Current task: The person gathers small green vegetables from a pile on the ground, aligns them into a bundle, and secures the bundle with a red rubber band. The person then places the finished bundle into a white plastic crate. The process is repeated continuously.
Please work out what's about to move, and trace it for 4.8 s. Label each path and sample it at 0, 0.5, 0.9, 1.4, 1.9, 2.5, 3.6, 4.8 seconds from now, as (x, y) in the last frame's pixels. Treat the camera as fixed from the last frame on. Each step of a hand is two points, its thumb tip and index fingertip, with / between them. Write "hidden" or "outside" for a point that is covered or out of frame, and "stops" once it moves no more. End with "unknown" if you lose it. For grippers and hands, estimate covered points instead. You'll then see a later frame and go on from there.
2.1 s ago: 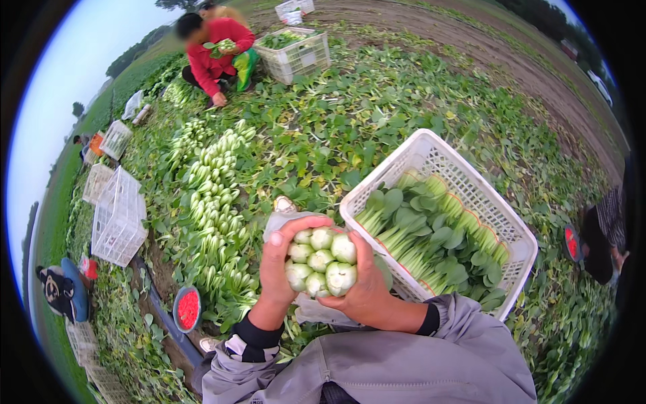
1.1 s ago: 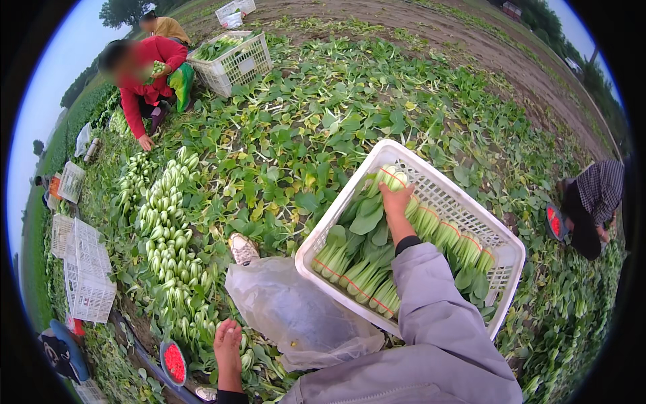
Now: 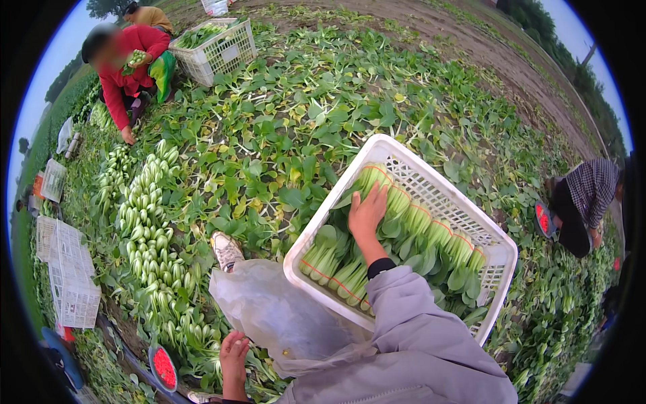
banded bok choy bundle: (365, 192) (339, 230) stops
bunch of small bok choy: hidden hidden (240, 359) (244, 361) (255, 365) (249, 358) (230, 358) (214, 358)
left hand: (238, 341)/(236, 331) (256, 361)/(253, 354) (231, 363)/(221, 355) (231, 361)/(228, 350) (224, 353)/(222, 340) (217, 349)/(210, 335) (216, 363)/(212, 353) (200, 359)/(196, 348)
right hand: (356, 193)/(383, 181) (338, 207)/(349, 179) (237, 371)/(223, 355) (233, 368)/(232, 352) (247, 371)/(252, 365) (241, 365)/(244, 359) (226, 368)/(220, 354) (210, 368)/(203, 347)

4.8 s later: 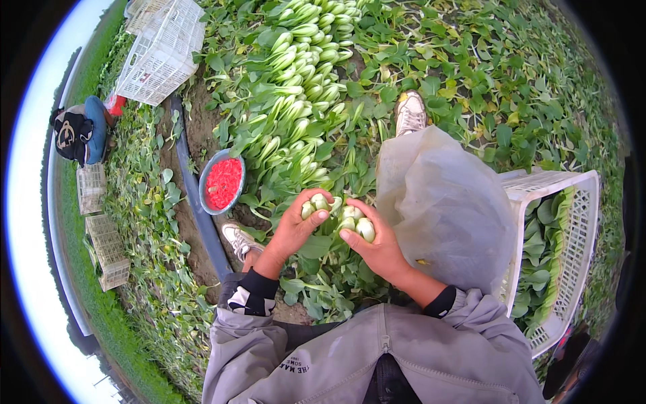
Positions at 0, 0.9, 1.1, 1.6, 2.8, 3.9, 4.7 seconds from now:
bunch of small bok choy: (353, 223) (489, 245) (494, 249) (503, 257) (517, 259) (485, 264) (483, 261)
left hand: (327, 212)/(328, 195) (473, 256)/(480, 215) (481, 257)/(489, 222) (311, 218)/(312, 208) (318, 202)/(319, 197) (479, 277)/(480, 253) (467, 267)/(473, 228)
right hand: (343, 234)/(350, 202) (482, 270)/(492, 223) (484, 270)/(496, 228) (493, 258)/(512, 235) (505, 256)/(532, 242) (471, 283)/(509, 227) (472, 284)/(503, 226)

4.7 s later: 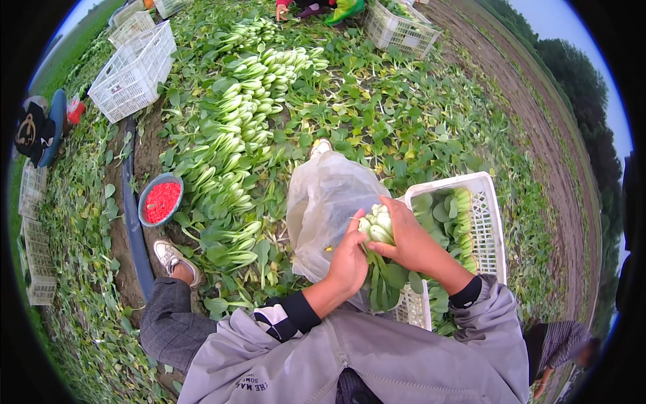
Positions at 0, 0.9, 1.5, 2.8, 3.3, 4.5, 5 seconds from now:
bunch of small bok choy: (376, 227) (385, 225) (395, 230) (397, 230) (383, 229) (394, 228) (401, 227)
left hand: (363, 231)/(365, 209) (381, 240)/(371, 213) (312, 217)/(310, 218) (235, 181)/(225, 164) (360, 224)/(367, 206) (327, 212)/(333, 201) (241, 190)/(238, 172)
right hand: (372, 246)/(385, 197) (380, 250)/(387, 197) (392, 247)/(401, 207) (387, 240)/(405, 207) (373, 244)/(391, 206) (386, 244)/(400, 202) (392, 244)/(410, 202)

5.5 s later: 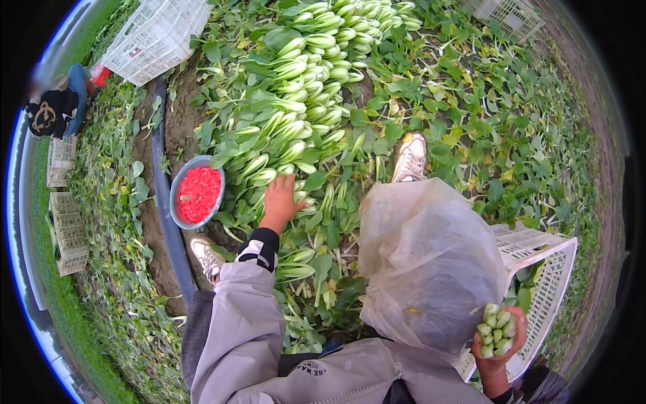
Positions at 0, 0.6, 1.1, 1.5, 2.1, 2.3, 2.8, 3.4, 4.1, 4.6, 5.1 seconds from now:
bunch of small bok choy: (497, 330) (500, 329) (501, 328) (501, 328) (495, 314) (495, 316) (484, 315) (474, 327) (481, 322) (485, 320) (488, 323)
left hand: (302, 200)/(294, 176) (306, 193)/(303, 175) (300, 207)/(304, 193) (312, 215)/(316, 200) (457, 317)/(463, 299) (459, 322)/(463, 307) (460, 317)/(463, 296) (454, 344)/(459, 294) (454, 338)/(461, 305) (464, 341)/(463, 300) (467, 337)/(476, 299)
right hand: (476, 335)/(523, 317) (479, 335)/(527, 316) (479, 334)/(528, 313) (479, 333)/(529, 313) (479, 327)/(514, 289) (481, 330)/(513, 291) (472, 336)/(502, 291) (464, 349)/(507, 296) (473, 342)/(512, 290) (479, 348)/(508, 294) (469, 349)/(516, 305)

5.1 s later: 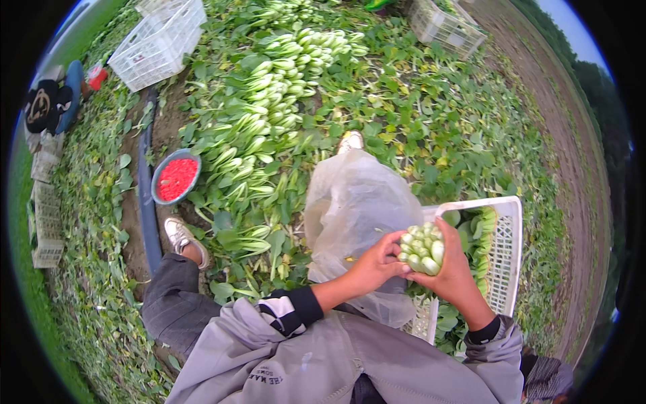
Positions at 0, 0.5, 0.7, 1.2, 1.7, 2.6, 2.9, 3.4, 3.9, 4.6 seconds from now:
bunch of small bok choy: (421, 248) (432, 255) (442, 257) (443, 254) (431, 249) (393, 252) (391, 251) (395, 250) (406, 245) (395, 255)
left hand: (405, 269)/(407, 234) (263, 197)/(263, 189) (251, 182)/(250, 174) (239, 171)/(238, 161) (226, 152)/(227, 141) (388, 217)/(410, 198) (389, 229)/(404, 206) (316, 199)/(321, 176) (347, 212)/(345, 198) (387, 275)/(374, 239)
right hand: (409, 276)/(438, 220) (422, 271)/(454, 237) (427, 271)/(466, 241) (465, 242)/(446, 232) (420, 262)/(454, 232) (387, 266)/(405, 235) (386, 266)/(406, 233) (389, 264)/(412, 232) (399, 261)/(426, 225) (390, 275)/(423, 226)

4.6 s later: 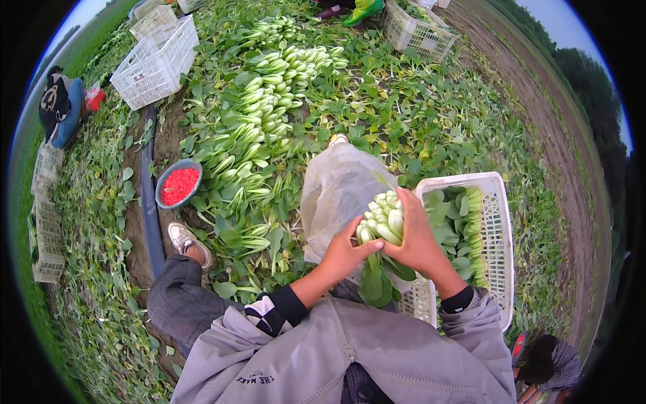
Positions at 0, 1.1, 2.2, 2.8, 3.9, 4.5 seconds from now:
bunch of small bok choy: (383, 222) (386, 220) (390, 223) (387, 226) (414, 215) (380, 219)
red rubber band: hidden hidden hidden hidden (193, 198) (324, 152)
left hand: (379, 243)/(363, 215) (379, 247)/(363, 218) (384, 198)/(391, 182) (392, 198)/(398, 199) (193, 199)/(191, 198) (321, 147)/(322, 146)
right hand: (381, 241)/(401, 189) (386, 236)/(405, 187) (381, 248)/(412, 204) (379, 242)/(400, 195) (403, 218)/(432, 191) (374, 242)/(396, 198)

